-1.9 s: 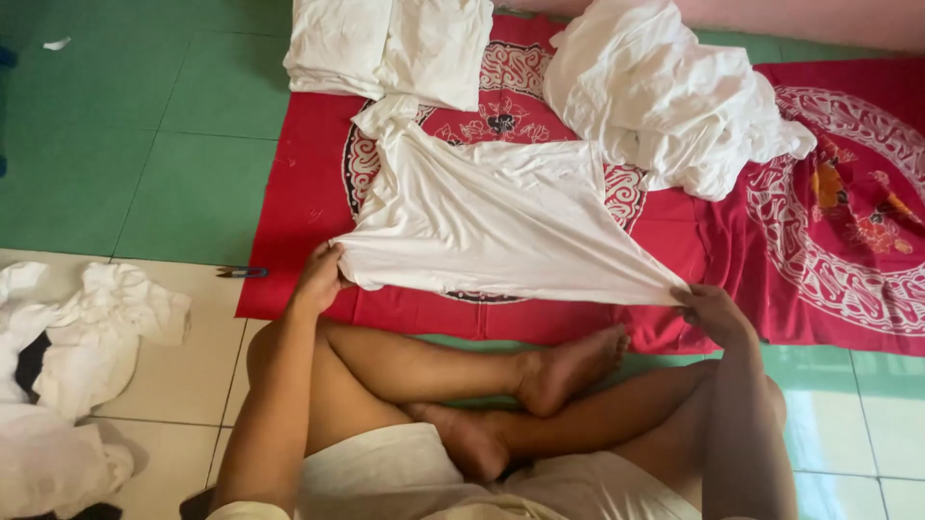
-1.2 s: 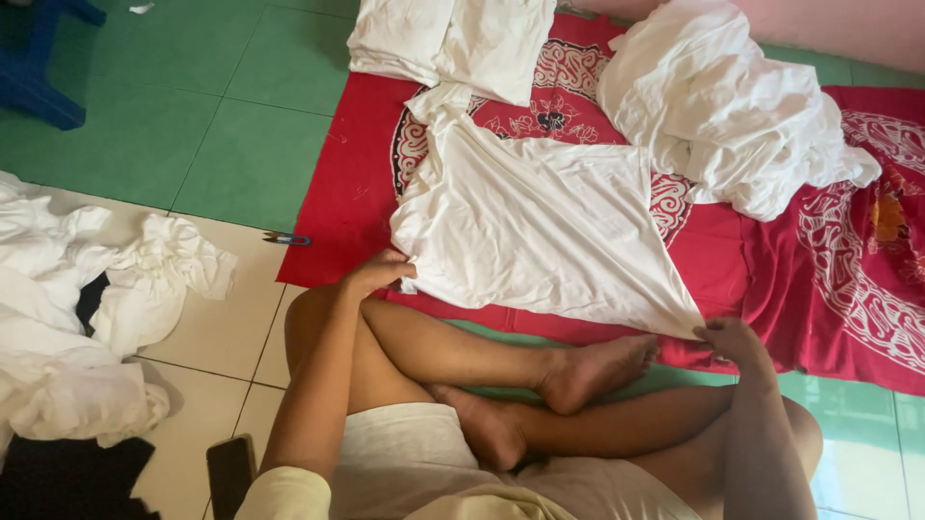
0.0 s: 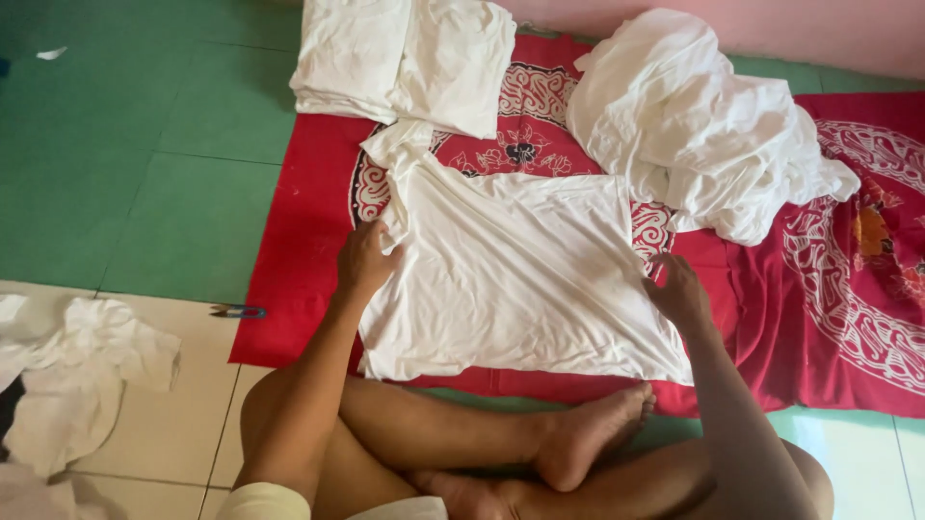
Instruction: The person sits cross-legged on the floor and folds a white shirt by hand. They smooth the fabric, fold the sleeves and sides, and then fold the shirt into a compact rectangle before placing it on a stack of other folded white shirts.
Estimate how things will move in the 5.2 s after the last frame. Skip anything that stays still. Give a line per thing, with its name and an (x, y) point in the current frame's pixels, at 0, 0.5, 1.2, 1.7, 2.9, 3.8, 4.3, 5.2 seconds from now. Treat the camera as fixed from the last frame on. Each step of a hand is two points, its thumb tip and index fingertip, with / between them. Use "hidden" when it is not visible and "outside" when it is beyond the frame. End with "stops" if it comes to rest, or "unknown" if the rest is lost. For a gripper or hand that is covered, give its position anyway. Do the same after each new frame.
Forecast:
white T-shirt with black label: (513, 277) (498, 270) (512, 248) (517, 253) (521, 263) (522, 217) (520, 217) (521, 227)
left hand: (401, 249)/(386, 232) (369, 191)/(365, 192) (374, 138)/(371, 137) (399, 310)/(367, 330) (373, 367)/(386, 372) (379, 187)/(380, 193) (377, 212)/(368, 214) (335, 258)/(334, 258)
right hand: (648, 282)/(651, 262) (607, 186)/(601, 166) (649, 165)/(688, 136) (677, 332)/(690, 336) (700, 374)/(693, 364) (710, 239)/(704, 243) (663, 255)/(680, 251) (728, 312)/(722, 308)

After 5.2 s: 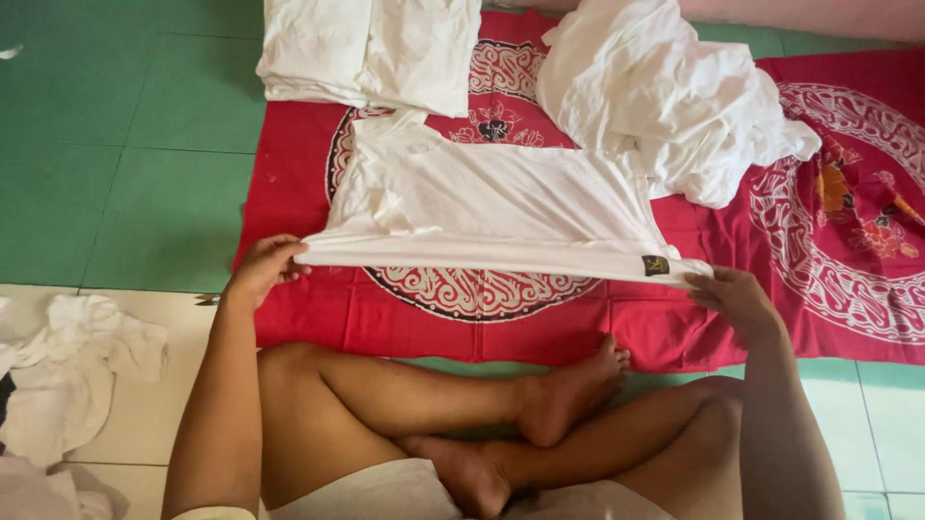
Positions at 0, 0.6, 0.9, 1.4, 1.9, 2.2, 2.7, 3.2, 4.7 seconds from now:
white T-shirt with black label: (491, 207) (500, 237) (496, 240) (497, 238) (491, 235) (493, 234) (496, 239) (495, 240) (487, 240)
left hand: (307, 248)/(306, 248) (333, 286)/(333, 288) (326, 302)/(319, 296) (353, 276)/(342, 273) (465, 290)/(460, 277) (456, 279)/(450, 264) (450, 297)/(430, 282) (343, 309)/(344, 302) (351, 231)/(371, 264)
right hand: (694, 278)/(689, 275) (661, 300)/(664, 305) (668, 317)/(679, 315) (673, 275)/(674, 267) (647, 269)/(646, 264) (658, 255)/(654, 251) (588, 311)/(584, 272) (556, 308)/(546, 271) (422, 294)/(408, 293)

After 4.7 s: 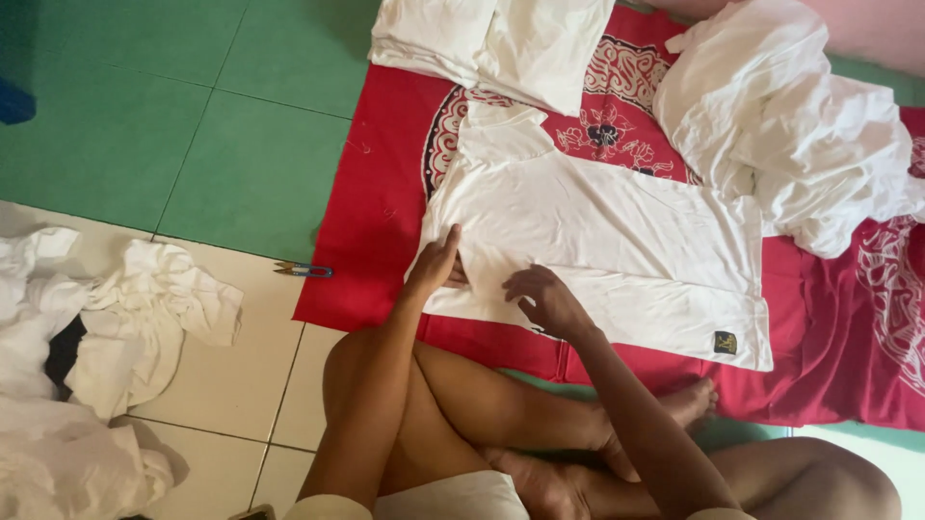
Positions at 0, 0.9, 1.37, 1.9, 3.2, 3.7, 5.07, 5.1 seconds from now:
left hand: (463, 222)/(467, 257) (464, 230)/(450, 253) (451, 257)/(439, 247) (482, 303)/(471, 277) (503, 309)/(479, 236) (502, 309)/(480, 234) (434, 300)/(400, 279) (434, 300)/(399, 278)
right hand: (522, 300)/(508, 297) (475, 304)/(481, 290) (528, 289)/(541, 269) (552, 311)/(557, 270) (751, 201)/(762, 200) (765, 212)/(789, 198) (765, 359)/(769, 357) (766, 358)/(770, 357)

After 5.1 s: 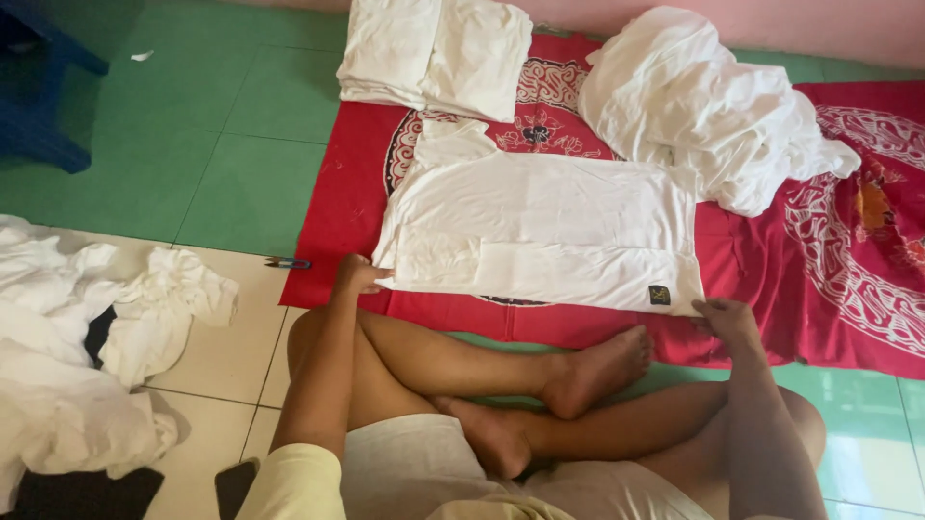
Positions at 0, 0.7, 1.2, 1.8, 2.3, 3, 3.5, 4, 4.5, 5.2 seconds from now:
left hand: (393, 273)/(366, 261) (374, 268)/(367, 263) (379, 301)/(367, 297) (440, 292)/(445, 243) (438, 301)/(434, 238) (442, 303)/(434, 235) (442, 304)/(433, 236) (442, 288)/(424, 235) (426, 251)/(400, 219) (436, 161)/(441, 148)
right hand: (692, 301)/(701, 303) (727, 313)/(727, 314) (716, 330)/(718, 334) (672, 294)/(674, 265) (649, 316)/(662, 267) (640, 290)/(641, 277) (642, 292)/(643, 279) (657, 292)/(662, 280) (660, 290)/(664, 282) (673, 225)/(672, 199)

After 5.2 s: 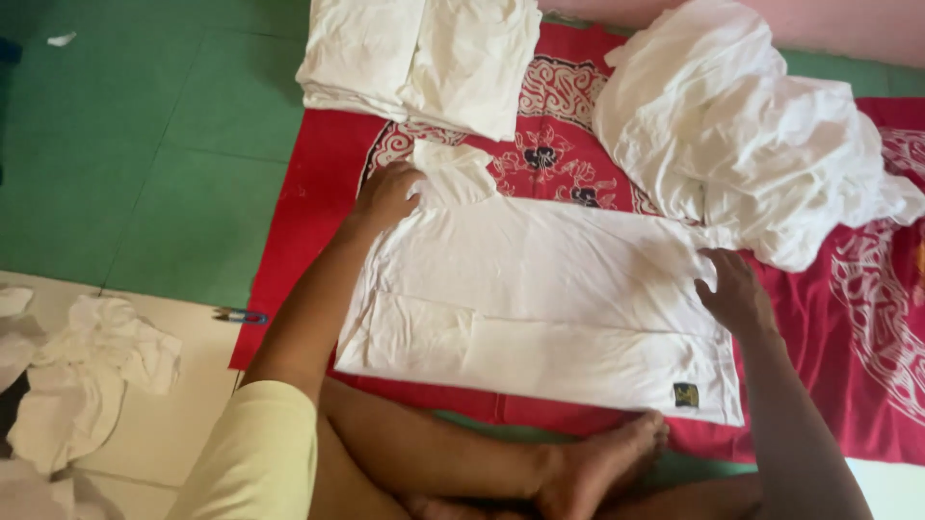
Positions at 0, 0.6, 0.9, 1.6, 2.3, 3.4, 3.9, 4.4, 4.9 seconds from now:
white T-shirt with black label: (546, 300) (552, 298) (543, 303) (536, 340) (537, 335) (529, 337) (533, 339) (531, 337) (524, 335)
left hand: (418, 193)/(424, 178) (434, 142)/(441, 138) (425, 170)/(427, 173) (393, 354)/(376, 339) (396, 283)/(401, 264) (388, 301)/(387, 299) (390, 316)/(369, 310) (441, 337)/(435, 282) (442, 340)/(437, 279)
right hand: (700, 283)/(702, 252) (697, 232)/(686, 217) (723, 257)/(719, 248) (712, 376)/(704, 360) (704, 375)/(700, 360) (474, 309)/(486, 299) (490, 308)/(496, 298) (464, 338)/(477, 306) (504, 326)/(506, 304)

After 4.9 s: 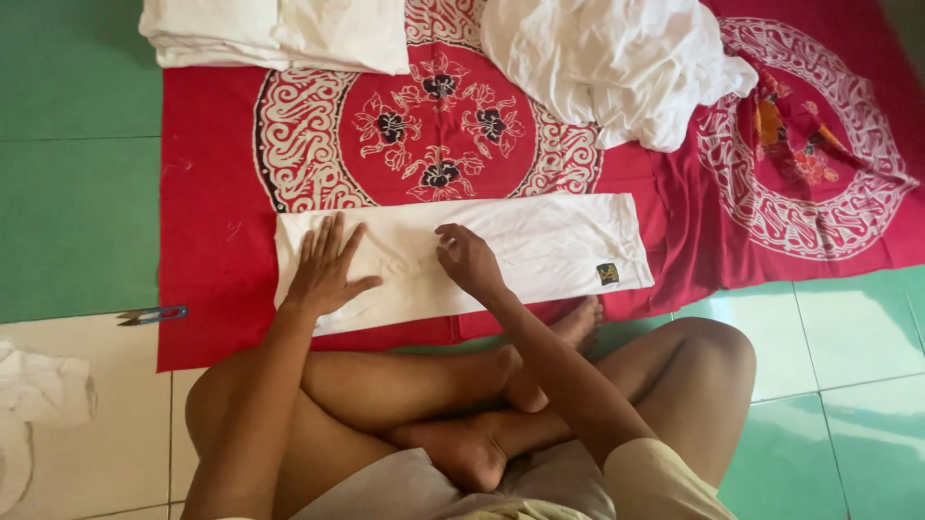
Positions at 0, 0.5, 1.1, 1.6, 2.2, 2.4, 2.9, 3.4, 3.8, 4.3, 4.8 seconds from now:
white T-shirt with black label: (460, 260) (460, 260) (469, 258) (480, 251) (478, 251) (477, 256) (477, 256) (477, 257) (481, 254) (481, 252) (467, 255)
left hand: (382, 282)/(363, 225) (386, 285)/(366, 226) (387, 282)/(373, 224) (390, 279)/(376, 223) (388, 281)/(370, 225) (377, 294)/(351, 229) (258, 267)/(237, 272) (300, 331)/(260, 320) (303, 328)/(260, 309) (297, 331)/(261, 305) (493, 232)/(486, 231)
right hand: (439, 253)/(436, 233) (554, 248)/(553, 204) (619, 196)/(626, 194) (640, 189)/(639, 189) (624, 246)/(632, 238) (634, 247)/(644, 234) (587, 253)/(571, 252) (591, 257)/(612, 215) (627, 231)/(669, 190) (634, 235)/(645, 228) (612, 241)/(625, 237)

